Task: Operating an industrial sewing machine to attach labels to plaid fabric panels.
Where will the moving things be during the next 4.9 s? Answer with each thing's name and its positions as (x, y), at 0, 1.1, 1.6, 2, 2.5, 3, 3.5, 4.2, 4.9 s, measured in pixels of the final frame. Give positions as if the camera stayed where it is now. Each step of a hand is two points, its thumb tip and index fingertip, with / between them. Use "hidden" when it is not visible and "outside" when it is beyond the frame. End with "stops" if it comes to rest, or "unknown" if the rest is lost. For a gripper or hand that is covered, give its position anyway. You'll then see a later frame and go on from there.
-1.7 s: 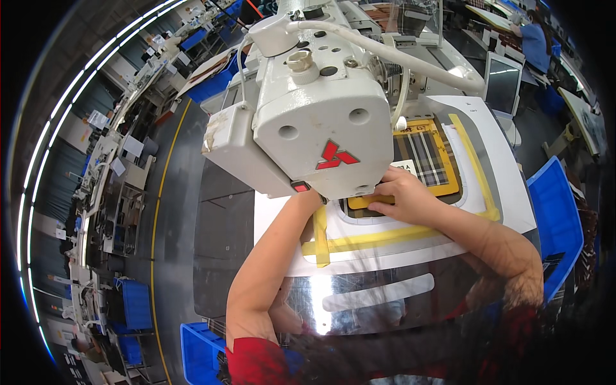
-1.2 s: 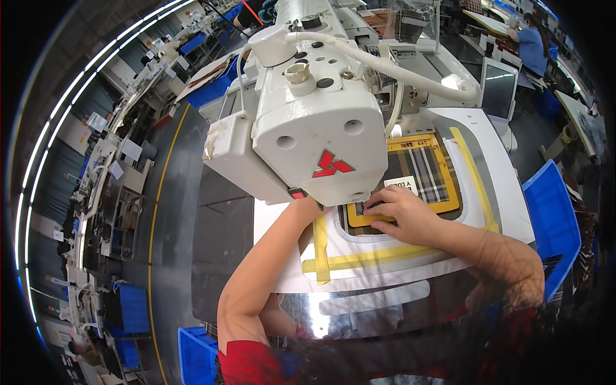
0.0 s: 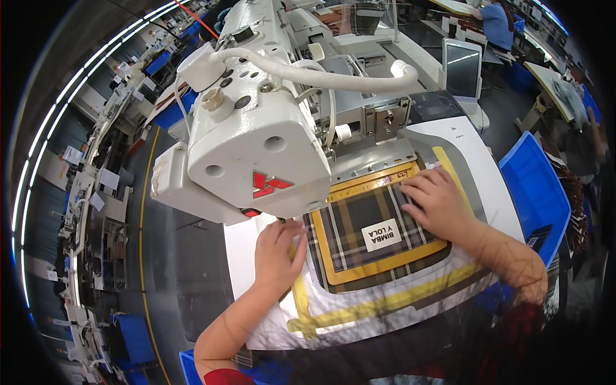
plaid fabric panel with labelled pocket: (372, 231) (373, 230) (378, 227) (381, 226) (380, 226) (379, 228) (379, 225) (373, 221) (357, 231)
left hand: (308, 239)/(301, 228) (346, 255)/(349, 232) (343, 255)/(344, 230) (375, 242)/(374, 218) (398, 231)/(395, 207) (404, 237)/(396, 204) (401, 235)/(402, 209) (403, 254)/(403, 238) (392, 252)/(391, 233)
right hand: (404, 209)/(399, 191) (419, 204)/(413, 192) (415, 207)/(411, 194) (409, 213)/(409, 197) (405, 220)/(405, 200) (419, 234)/(414, 218) (424, 253)/(421, 242) (421, 254)/(418, 241) (413, 239)/(410, 232)

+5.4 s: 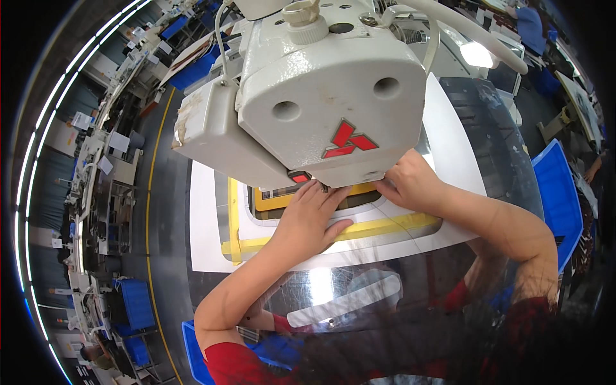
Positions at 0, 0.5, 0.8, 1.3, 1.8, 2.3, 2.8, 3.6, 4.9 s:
plaid fabric panel with labelled pocket: (294, 195) (319, 188) (319, 188) (319, 188) (333, 169) (391, 239) (162, 348) hidden hidden
white rounded strip: (345, 303) (343, 291) (342, 274) (335, 261) (306, 274) (347, 271) (389, 266) (371, 283) hidden
left hand: (350, 225)/(347, 189) (363, 303)/(380, 283) (359, 280)/(380, 268) (360, 278)/(366, 265) (295, 280)/(298, 275) (351, 259)/(379, 238) (176, 367)/(169, 359) (348, 287)/(341, 276) (327, 271)/(313, 229)
right hand: (373, 179)/(376, 171) (388, 164)/(391, 162) (390, 186)/(391, 173) (405, 185)/(401, 181) (414, 185)/(416, 180) (424, 269)/(425, 263) (415, 260)/(410, 258) (368, 306)/(368, 286) (398, 200)/(415, 189)

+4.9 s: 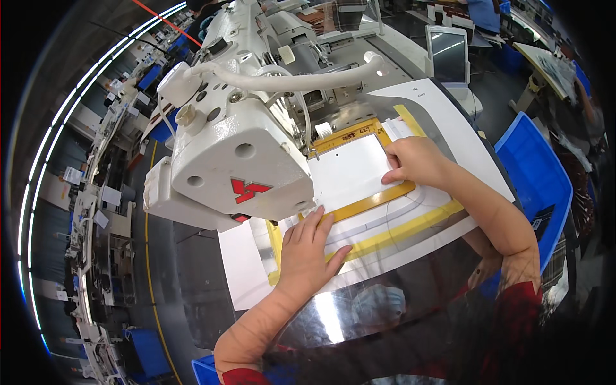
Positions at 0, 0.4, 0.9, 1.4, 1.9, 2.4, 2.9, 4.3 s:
plaid fabric panel: hidden hidden hidden hidden (238, 355) (248, 348) (250, 345) (198, 361)
left hand: (347, 248)/(329, 216) (347, 244)/(331, 213) (352, 248)/(343, 220) (351, 262)/(349, 245) (194, 352)/(189, 349) (259, 341)/(254, 339) (252, 337)/(249, 338) (178, 354)/(183, 345)
right hand: (388, 181)/(399, 171) (322, 204)/(317, 196) (379, 152)/(381, 149) (350, 202)/(349, 197) (376, 258)/(368, 252) (346, 300)/(337, 298) stops

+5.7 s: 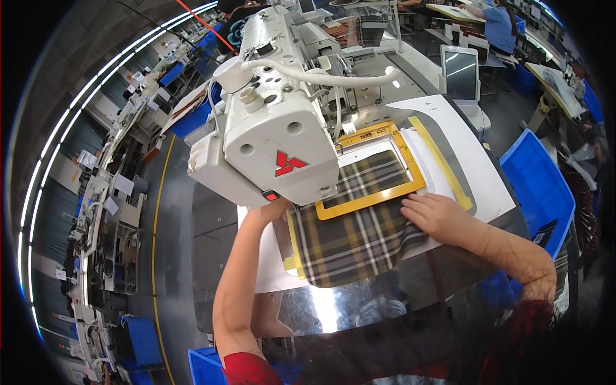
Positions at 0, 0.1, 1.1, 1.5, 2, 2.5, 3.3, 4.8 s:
plaid fabric panel: (358, 221) (371, 213) (365, 181) (369, 176) stops
small plaid piece with BIMBA Y LOLA label: hidden hidden hidden hidden hidden hidden (470, 184) (367, 169)
left hand: (294, 190)/(297, 179) (303, 179)/(304, 168) (289, 204)/(288, 196) (343, 262)/(340, 233) (331, 262)/(332, 241) (321, 257)/(321, 239) (383, 247)/(375, 198) (319, 196)/(321, 178)
right hand: (419, 220)/(405, 209) (436, 206)/(425, 197) (415, 135)/(416, 129) (414, 221)/(417, 210) (419, 219)/(427, 212) (496, 264)/(494, 256) (508, 164)/(492, 147) (348, 208)/(340, 199)

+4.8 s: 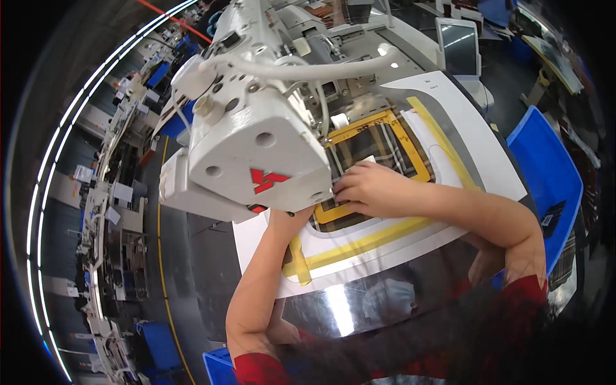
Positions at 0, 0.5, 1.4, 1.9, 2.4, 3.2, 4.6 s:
small plaid piece with BIMBA Y LOLA label: (366, 159) (363, 161) (367, 158) (366, 157) (352, 177) (352, 175) (364, 169)
left hand: (315, 192)/(316, 172) (316, 190)/(318, 175) (315, 183)/(319, 167) (313, 182)/(319, 168) (301, 186)/(305, 167) (298, 179)/(289, 166) (393, 181)/(385, 147)
right hand: (348, 203)/(338, 194) (350, 219)/(334, 208) (351, 214)/(337, 204) (352, 213)/(338, 204) (338, 179)/(329, 168) (349, 170)/(339, 150) (396, 134)/(394, 126)

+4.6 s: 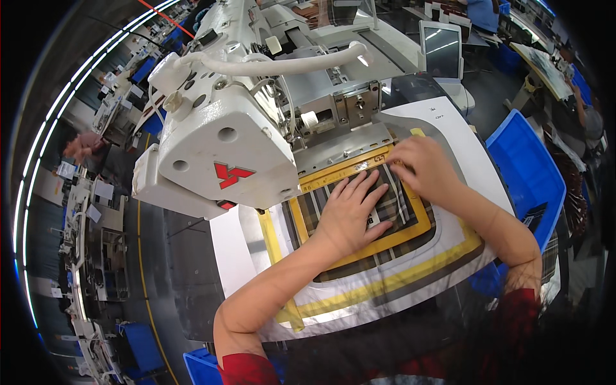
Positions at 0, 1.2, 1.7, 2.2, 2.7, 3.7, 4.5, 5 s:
left hand: (388, 222)/(383, 184) (335, 242)/(329, 214) (329, 243)/(327, 214) (328, 244)/(325, 215) (363, 231)/(353, 201) (397, 227)/(397, 202) (397, 253)/(394, 226) (401, 253)/(395, 224)
right hand: (396, 169)/(394, 160) (400, 185)/(392, 173) (397, 187)/(391, 174) (396, 190)/(391, 175) (395, 195)/(392, 177) (423, 229)/(413, 221) stops

